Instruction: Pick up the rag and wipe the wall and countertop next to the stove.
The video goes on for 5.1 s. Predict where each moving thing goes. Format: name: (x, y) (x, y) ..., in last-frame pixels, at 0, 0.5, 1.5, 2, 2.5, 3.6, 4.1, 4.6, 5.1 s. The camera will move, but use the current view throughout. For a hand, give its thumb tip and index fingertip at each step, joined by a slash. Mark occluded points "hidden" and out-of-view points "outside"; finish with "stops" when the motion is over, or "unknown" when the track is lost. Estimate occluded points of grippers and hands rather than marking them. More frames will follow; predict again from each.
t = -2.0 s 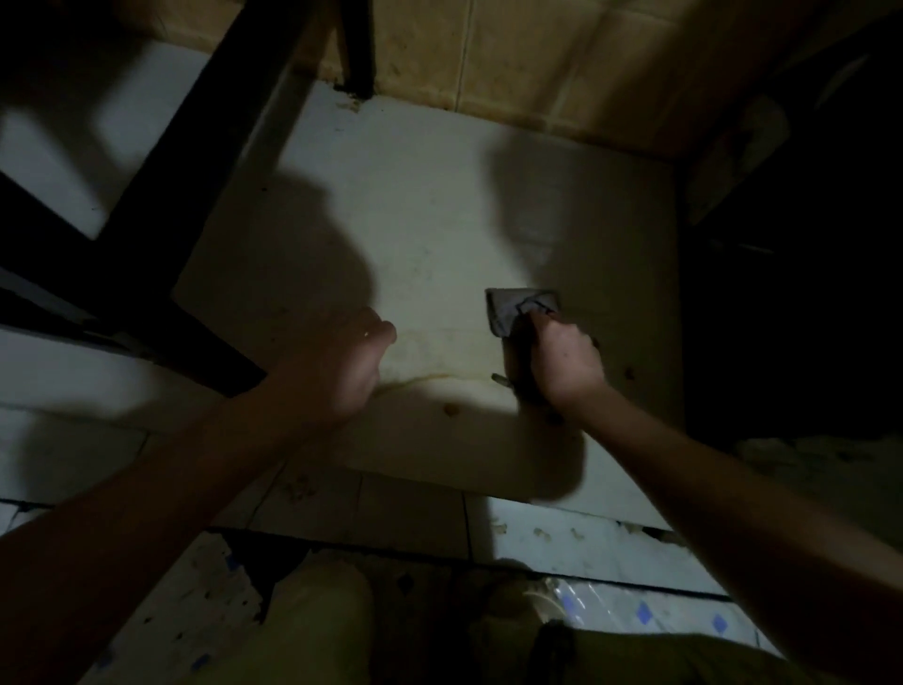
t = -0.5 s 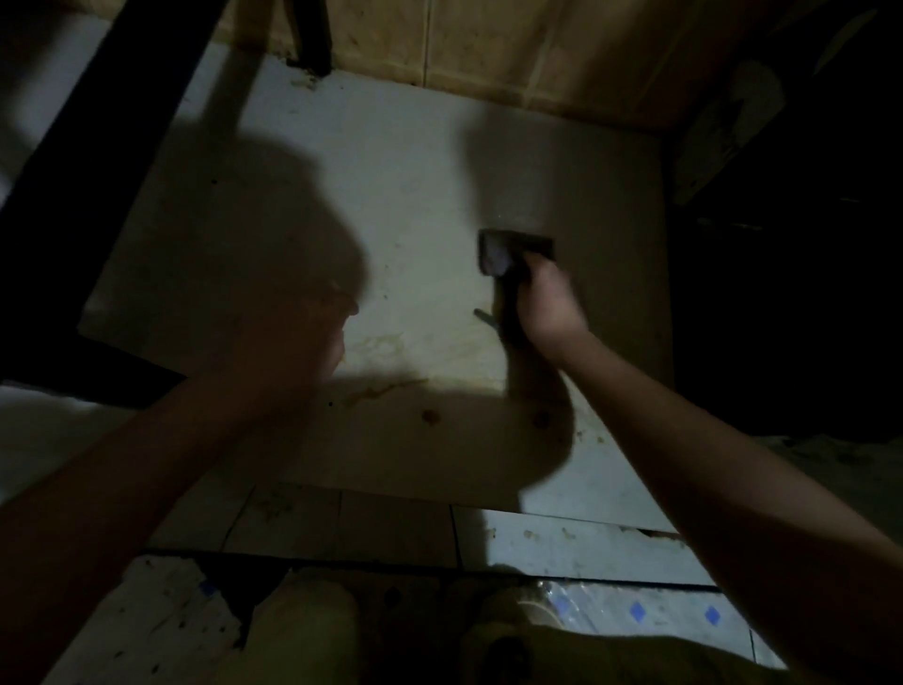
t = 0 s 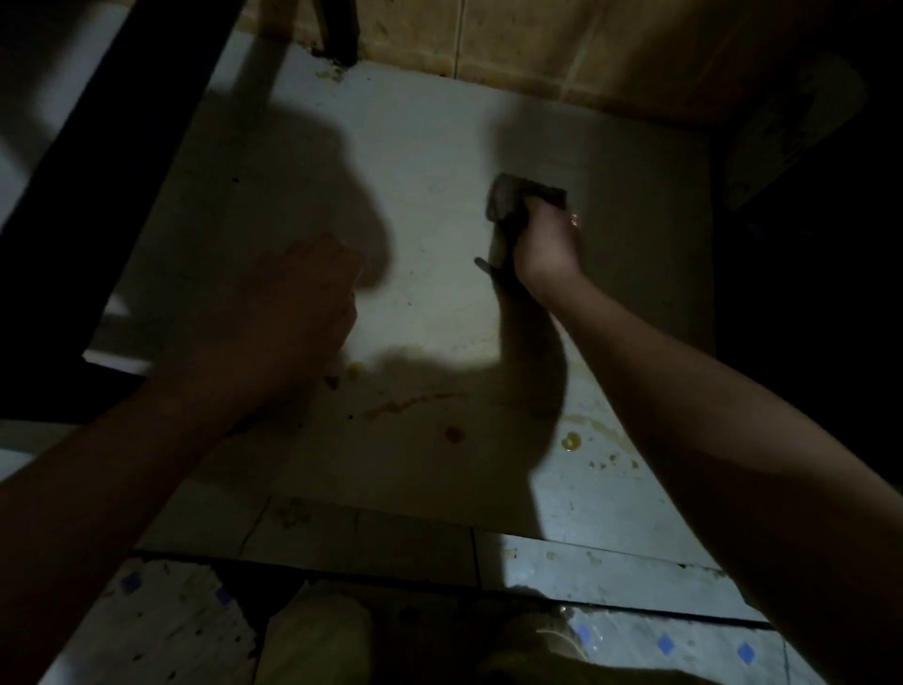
gray rag: (519, 205) (424, 278) (411, 298) (411, 376) (654, 370) (335, 401) (557, 411) (591, 431) (380, 415)
left hand: (347, 291)/(356, 256) (349, 301)/(356, 265) (307, 385)/(311, 377) (321, 381)/(322, 361) (376, 386)/(391, 354) (282, 464)/(291, 436) (395, 380)/(386, 362) (389, 383)/(389, 358) (281, 433)/(283, 417)
right hand: (527, 227)/(516, 215) (451, 303)/(430, 272) (415, 342)/(411, 305) (425, 437)/(418, 364) (655, 396)/(657, 365) (347, 494)/(338, 397) (559, 461)/(563, 402) (597, 476)/(596, 429) (378, 510)/(381, 411)

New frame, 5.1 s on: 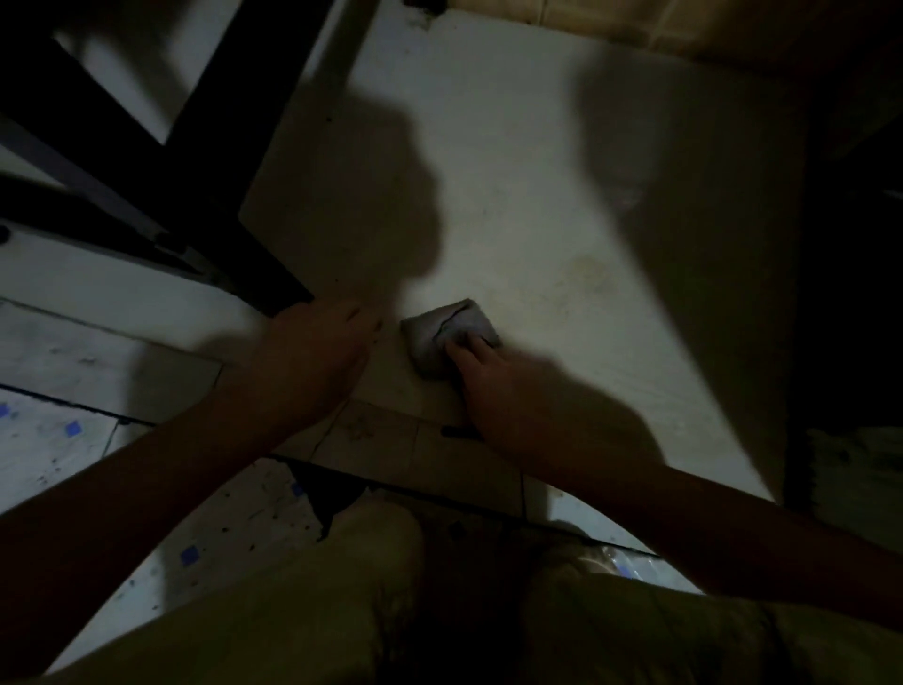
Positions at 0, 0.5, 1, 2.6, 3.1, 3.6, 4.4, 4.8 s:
gray rag: (447, 340) (483, 384) (665, 390) (609, 389) (579, 368) (638, 315) (548, 313) (538, 292)
left hand: (365, 335)/(365, 325) (402, 318)/(408, 301) (480, 320)/(479, 308) (503, 327)/(495, 323) unknown
right hand: (440, 425)/(447, 338) (541, 489)/(507, 408) (695, 451)/(697, 393) (611, 426)/(614, 375) (579, 396)/(583, 348) (655, 333)/(662, 293) (563, 336)/(560, 297) (543, 313)/(547, 273)

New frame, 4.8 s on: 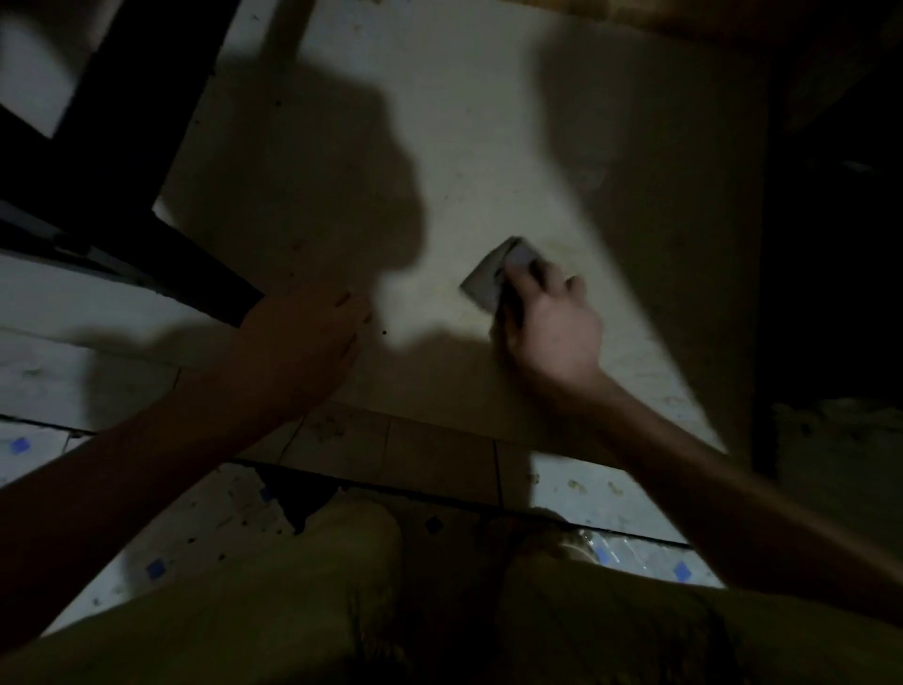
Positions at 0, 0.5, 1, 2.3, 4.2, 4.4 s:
gray rag: (502, 278) (476, 276) (412, 321) (464, 179) (468, 334) (511, 332)
left hand: (361, 324)/(355, 316) (340, 333)/(337, 326) (338, 321)/(336, 315) (338, 301)/(337, 297) (420, 280)/(425, 268) (424, 292)/(429, 272)
right hand: (508, 300)/(511, 258) (494, 295)/(485, 252) (432, 363)/(412, 314) (483, 193)/(474, 159) (467, 371)/(470, 326) (516, 358)/(519, 317)

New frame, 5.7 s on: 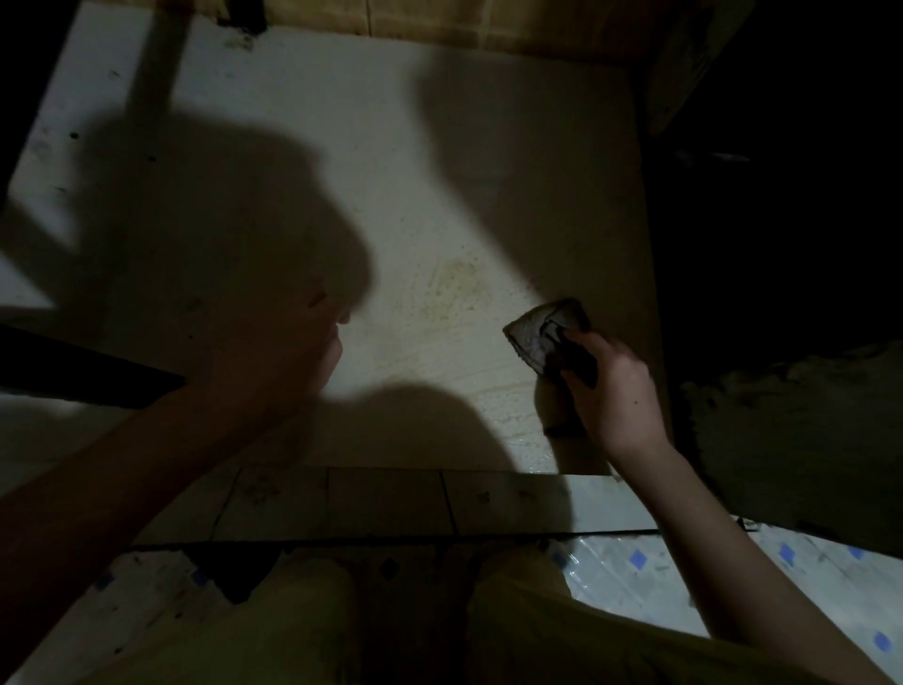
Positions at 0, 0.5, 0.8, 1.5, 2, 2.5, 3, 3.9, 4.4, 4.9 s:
gray rag: (552, 340) (518, 392) (511, 362) (435, 343) (429, 354) (470, 274) (465, 303) (563, 411) (404, 416) (396, 281)
right hand: (569, 369)/(569, 324) (518, 378)/(499, 362) (518, 348)/(515, 341) (464, 336)/(460, 289) (433, 377)/(427, 318) (473, 285)/(479, 234) (472, 317)/(472, 269) (563, 434)/(592, 384) (420, 439)/(414, 384) (407, 288)/(401, 238)

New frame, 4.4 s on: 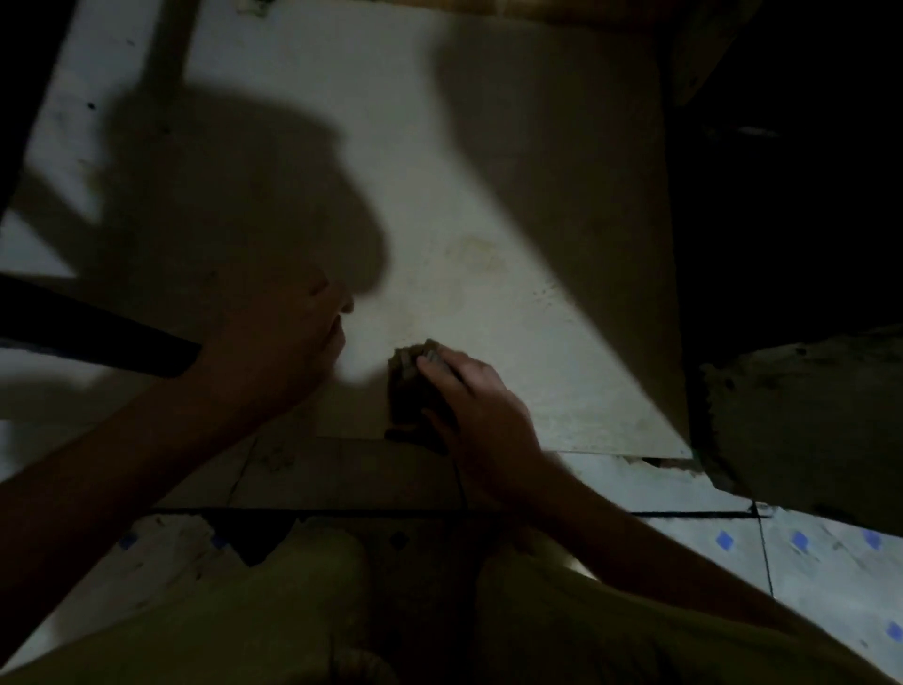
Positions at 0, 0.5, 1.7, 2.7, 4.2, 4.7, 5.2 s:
gray rag: (416, 390) (410, 255) (323, 283) (380, 242) (401, 116) (560, 131) (635, 199)
left hand: (332, 310)/(338, 300) (264, 338)/(259, 344) (238, 249)/(237, 245) (314, 227)/(317, 218) unknown
right hand: (431, 413)/(426, 359) (421, 263)/(416, 211) (339, 291)/(320, 253) (396, 253)/(386, 205) (413, 121)/(414, 78) (567, 136)/(605, 110) (632, 203)/(677, 178)

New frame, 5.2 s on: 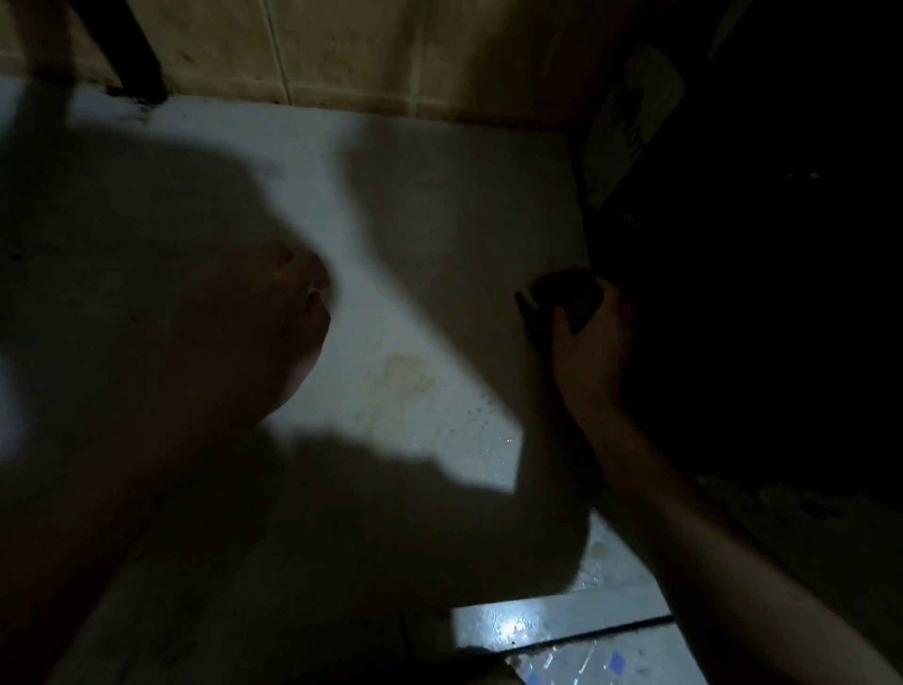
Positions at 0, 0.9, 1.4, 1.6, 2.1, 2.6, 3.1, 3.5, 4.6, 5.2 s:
gray rag: (562, 301) (545, 358) (300, 424) (406, 305) (276, 415) (537, 397) (378, 571) (591, 490) (370, 517) (252, 579)
left hand: (309, 296)/(316, 278) (250, 370)/(238, 351) (221, 349)/(220, 329) (194, 357)/(183, 343) (193, 348)/(190, 330) (235, 364)/(233, 340) (384, 407)/(388, 392) (350, 411)/(355, 402) (125, 550)/(139, 513) (123, 520)/(134, 490)
right hand: (560, 306)/(600, 279) (539, 361)/(588, 336) (312, 434)/(310, 375) (411, 307)/(422, 278) (285, 431)/(291, 363) (532, 398)/(569, 368) (382, 603)/(393, 532) (592, 503)/(626, 468) (384, 518)/(372, 461) (271, 592)/(252, 522)

